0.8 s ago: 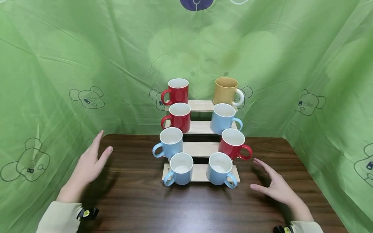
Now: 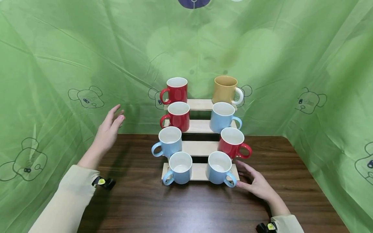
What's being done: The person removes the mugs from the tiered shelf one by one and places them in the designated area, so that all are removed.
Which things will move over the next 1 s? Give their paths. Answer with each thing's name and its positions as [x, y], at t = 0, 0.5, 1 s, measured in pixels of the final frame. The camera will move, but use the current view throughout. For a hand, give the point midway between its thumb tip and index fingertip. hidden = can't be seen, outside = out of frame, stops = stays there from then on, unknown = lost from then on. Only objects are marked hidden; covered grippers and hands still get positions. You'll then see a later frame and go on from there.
left hand: [118, 109] [134, 95] [157, 91]

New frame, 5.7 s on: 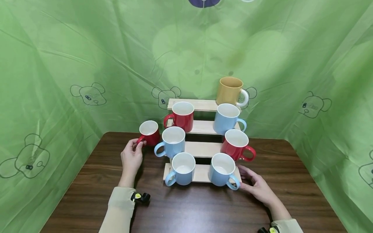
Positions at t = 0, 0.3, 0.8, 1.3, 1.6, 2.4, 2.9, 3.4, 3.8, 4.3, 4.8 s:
left hand: [139, 142] [142, 145] [142, 146] [143, 146] [143, 146] [142, 145] [141, 145] [153, 156] [158, 163] [163, 170] [165, 172]

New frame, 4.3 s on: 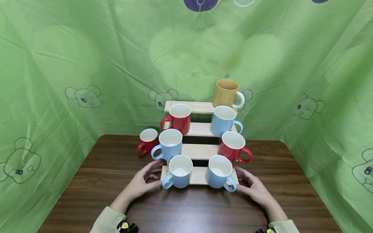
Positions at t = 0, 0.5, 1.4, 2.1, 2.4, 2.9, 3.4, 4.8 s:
right hand: [235, 177] [235, 177] [235, 177] [241, 177] [252, 159] [256, 123] [255, 101] [238, 99]

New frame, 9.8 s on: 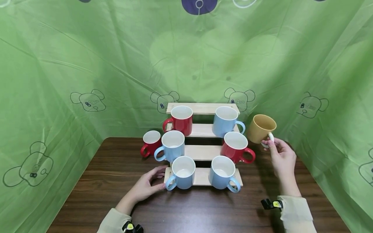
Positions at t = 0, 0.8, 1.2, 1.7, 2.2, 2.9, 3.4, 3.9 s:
yellow mug with white handle: [262, 129] [255, 137] [252, 138] [250, 139] stops
right hand: [269, 140] [261, 148] [257, 150] [255, 151] [255, 151] [255, 151] [256, 151] [261, 145]

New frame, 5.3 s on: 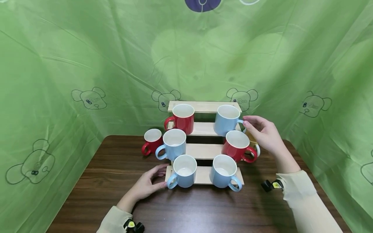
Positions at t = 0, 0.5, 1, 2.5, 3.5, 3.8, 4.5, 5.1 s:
light blue mug: [227, 120] [227, 120] [227, 120] [227, 120] [228, 116] [229, 113] [253, 101] [272, 107]
right hand: [244, 121] [241, 123] [241, 125] [240, 124] [241, 120] [243, 118] [267, 109] [285, 117]

